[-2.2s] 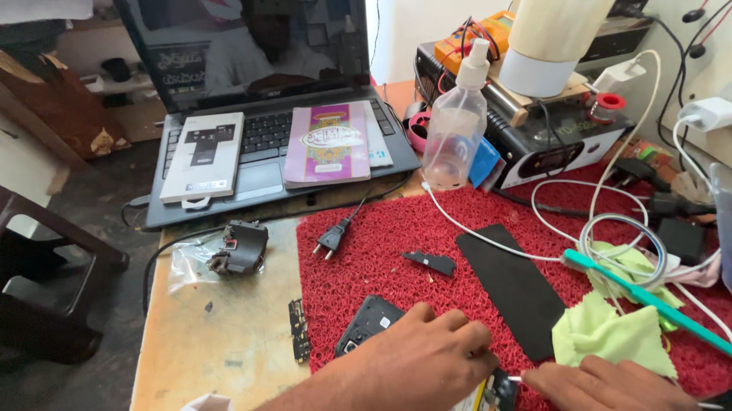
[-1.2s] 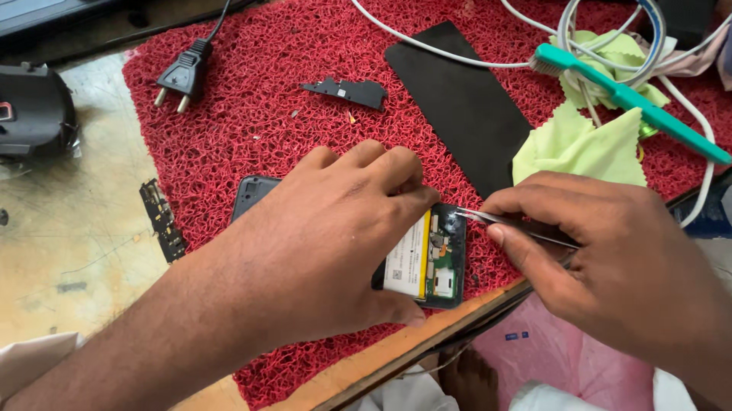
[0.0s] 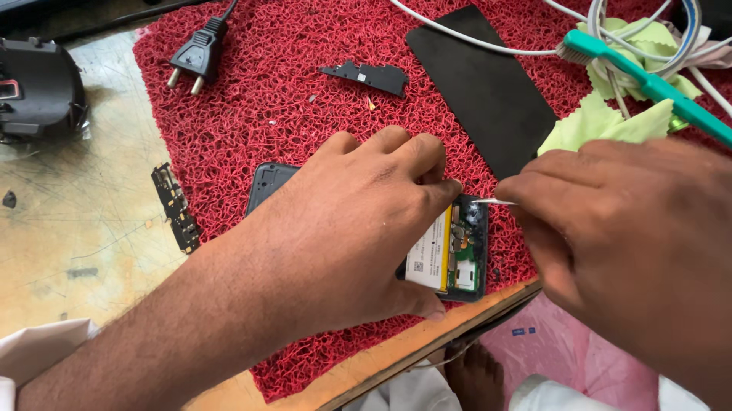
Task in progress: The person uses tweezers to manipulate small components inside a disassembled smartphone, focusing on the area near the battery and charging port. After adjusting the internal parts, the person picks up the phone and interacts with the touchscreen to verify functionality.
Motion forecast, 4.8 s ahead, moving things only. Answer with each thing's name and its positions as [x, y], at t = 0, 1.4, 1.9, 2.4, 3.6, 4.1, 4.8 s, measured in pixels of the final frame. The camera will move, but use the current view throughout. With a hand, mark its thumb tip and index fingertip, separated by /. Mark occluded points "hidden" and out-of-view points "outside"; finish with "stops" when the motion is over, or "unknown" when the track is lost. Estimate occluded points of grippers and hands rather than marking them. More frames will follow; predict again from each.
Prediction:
metal tweezers: [499, 202] [524, 192] [516, 194] [496, 204] [507, 199] [488, 199] [522, 193]
left hand: [425, 326]/[444, 196] [422, 311]/[451, 197] stops
right hand: [522, 220]/[512, 201] [516, 210]/[500, 189] [512, 209]/[511, 183] [521, 215]/[504, 189] [513, 217]/[510, 198] [501, 209]/[493, 187] [512, 210]/[487, 173]

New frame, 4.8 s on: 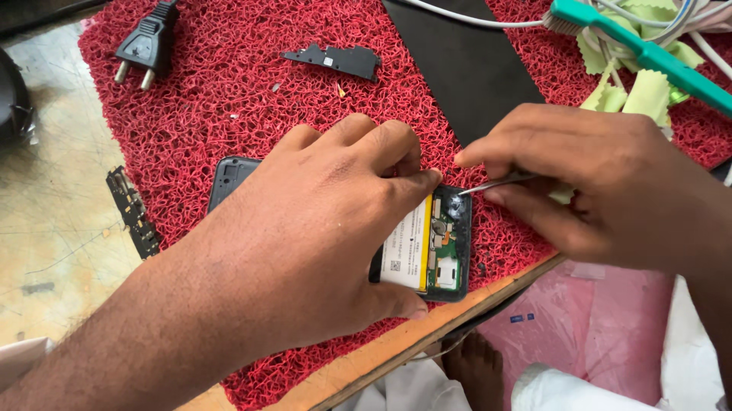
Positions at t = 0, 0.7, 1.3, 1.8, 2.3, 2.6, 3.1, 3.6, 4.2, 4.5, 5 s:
metal tweezers: [506, 182] [504, 181] [511, 187] [523, 164] [517, 160] [502, 187] [479, 189] [503, 206] [491, 192] [505, 196] [510, 192]
right hand: [496, 200]/[468, 162] [492, 207]/[482, 179] [491, 208]/[479, 185] [516, 181]/[496, 155] [529, 175]/[519, 144] [502, 198]/[493, 168] [498, 193]/[491, 172] [495, 214]/[493, 194] [509, 204]/[499, 178] [503, 202]/[501, 176] [498, 199]/[495, 174]

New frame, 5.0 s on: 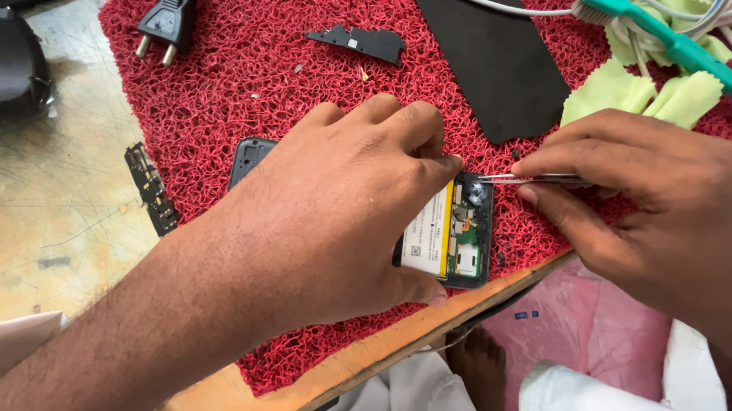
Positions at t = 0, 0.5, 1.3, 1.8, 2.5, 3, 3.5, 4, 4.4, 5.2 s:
black smartphone with back cover removed: [426, 228] [427, 229] [427, 229] [427, 241] [431, 249] stops
metal tweezers: [535, 179] [507, 178] [544, 186] [533, 208] [522, 218] [522, 210] [552, 207] [567, 209] stops
left hand: [422, 302]/[449, 174] [421, 303]/[452, 173] [417, 296]/[450, 176] [428, 295]/[448, 179] [423, 256]/[442, 184] [430, 309]/[444, 186] [419, 308]/[439, 189] [441, 306]/[444, 191] [448, 309]/[435, 200] [432, 315]/[431, 199]
right hand: [522, 187]/[521, 161] [529, 177]/[522, 163] [525, 195]/[528, 170] [546, 209]/[532, 185] [542, 222]/[517, 195] [528, 217]/[503, 193] [540, 216]/[518, 191] stops

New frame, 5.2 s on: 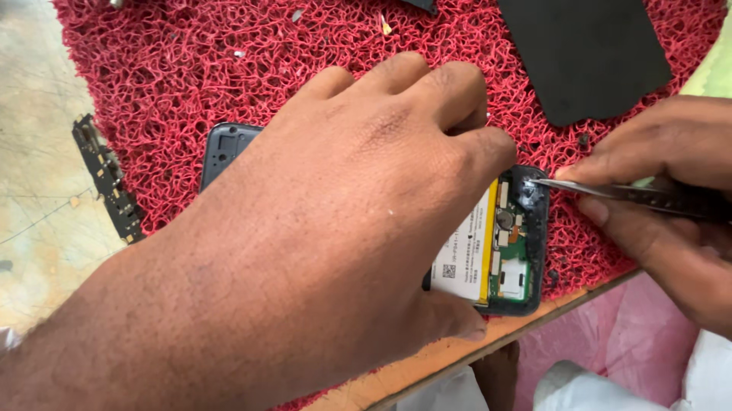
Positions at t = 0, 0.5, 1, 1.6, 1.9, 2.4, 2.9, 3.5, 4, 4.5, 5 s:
black smartphone with back cover removed: [465, 244] [468, 243] [466, 241] [510, 272] [459, 231] [452, 219] [465, 220] [467, 228] [373, 274] [508, 198] [682, 91]
metal tweezers: [629, 195] [629, 195] [629, 191] [613, 214] [501, 157] [486, 149] [546, 150] [601, 47] outside stops
left hand: [461, 330]/[469, 185] [476, 333]/[480, 188] [468, 329]/[473, 185] [505, 357]/[539, 195] [453, 330]/[481, 155] [451, 320]/[526, 34] [462, 322]/[547, 20] [461, 327]/[523, 32] outside outside [381, 28]/outside
right hand: [586, 204]/[569, 179] [586, 206]/[566, 180] [588, 201]/[562, 175] [594, 215]/[567, 191] [569, 199]/[524, 154] [554, 202]/[514, 156] [560, 186]/[497, 148] [607, 97]/[596, 28] [380, 355]/[385, 179] [509, 306]/[598, 90] outside/[602, 2]

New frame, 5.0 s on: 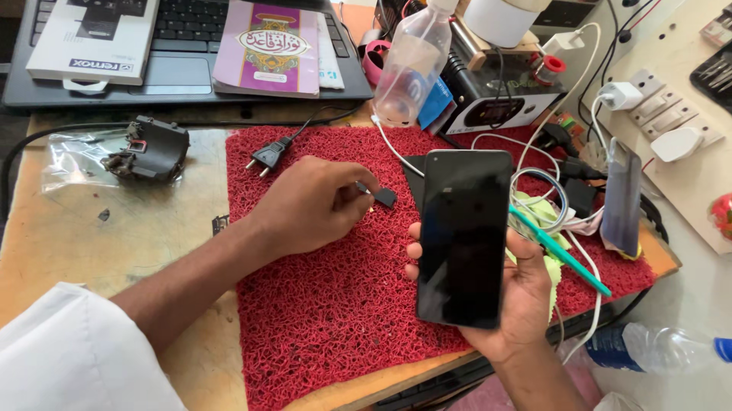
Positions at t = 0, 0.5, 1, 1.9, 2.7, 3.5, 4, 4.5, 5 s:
left hand: [368, 203]/[375, 191] [366, 216]/[368, 207] [366, 215]/[369, 203] [422, 227]/[395, 137] [450, 284]/[405, 168] [456, 278]/[410, 162] [443, 278]/[406, 164] stops
right hand: [515, 231]/[440, 208] [517, 232]/[436, 218] [516, 236]/[432, 219] [517, 239]/[462, 221] [525, 244]/[460, 230] [527, 256]/[469, 236] stops

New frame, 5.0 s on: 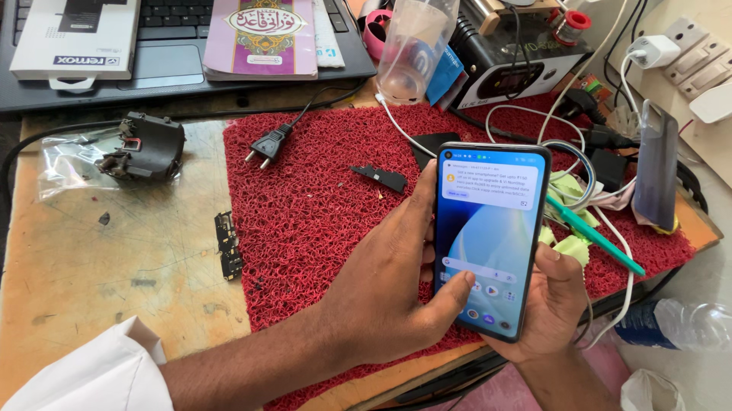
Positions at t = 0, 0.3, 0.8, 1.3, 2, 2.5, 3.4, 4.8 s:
left hand: [464, 279]/[426, 154] [465, 280]/[427, 152] [464, 279]/[427, 152] [462, 280]/[423, 160] [471, 263]/[472, 180] [461, 242]/[418, 212] [460, 255]/[451, 216] [466, 327]/[468, 298]
right hand: [554, 249]/[486, 231] [556, 249]/[486, 232] [558, 249]/[487, 229] [559, 249]/[486, 228] [558, 248]/[492, 227] [552, 245]/[481, 227] [551, 245]/[484, 227] [551, 236]/[462, 216]

